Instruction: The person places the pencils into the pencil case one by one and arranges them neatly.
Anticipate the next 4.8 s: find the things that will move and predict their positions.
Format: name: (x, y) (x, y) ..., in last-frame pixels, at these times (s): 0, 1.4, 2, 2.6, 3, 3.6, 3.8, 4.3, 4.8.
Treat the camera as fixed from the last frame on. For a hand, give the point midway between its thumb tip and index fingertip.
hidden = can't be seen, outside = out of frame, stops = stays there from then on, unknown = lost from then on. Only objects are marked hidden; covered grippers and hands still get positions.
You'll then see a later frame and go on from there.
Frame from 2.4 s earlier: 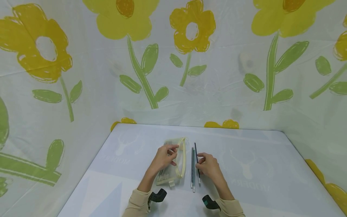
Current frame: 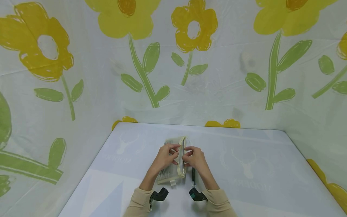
right hand: (183, 154) (185, 158) (192, 162) (198, 164) stops

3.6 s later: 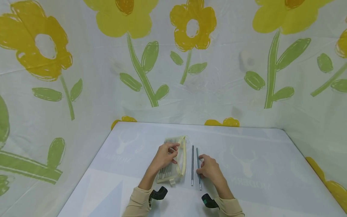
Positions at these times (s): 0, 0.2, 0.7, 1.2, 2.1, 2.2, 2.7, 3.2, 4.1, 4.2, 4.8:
teal pencil: (199, 168) (199, 168) (200, 167) (200, 166) (195, 164) (194, 164) (189, 162) (186, 161) (182, 158) (182, 158) hidden
right hand: (198, 165) (198, 164) (199, 164) (199, 163) (193, 160) (192, 160) (187, 157) (183, 155) (181, 153) stops

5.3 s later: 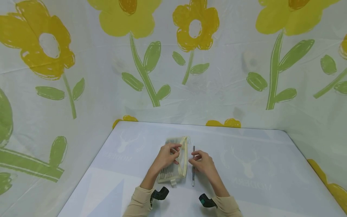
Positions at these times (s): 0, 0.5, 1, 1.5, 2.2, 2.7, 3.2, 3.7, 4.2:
dark striped pencil: (194, 166) (194, 166) (194, 166) (193, 165) (195, 165) (195, 164) (193, 163) (189, 163) (186, 162)
right hand: (189, 158) (192, 159) (192, 162) (192, 165) (194, 164) (194, 163) (192, 161) (188, 161) (184, 158)

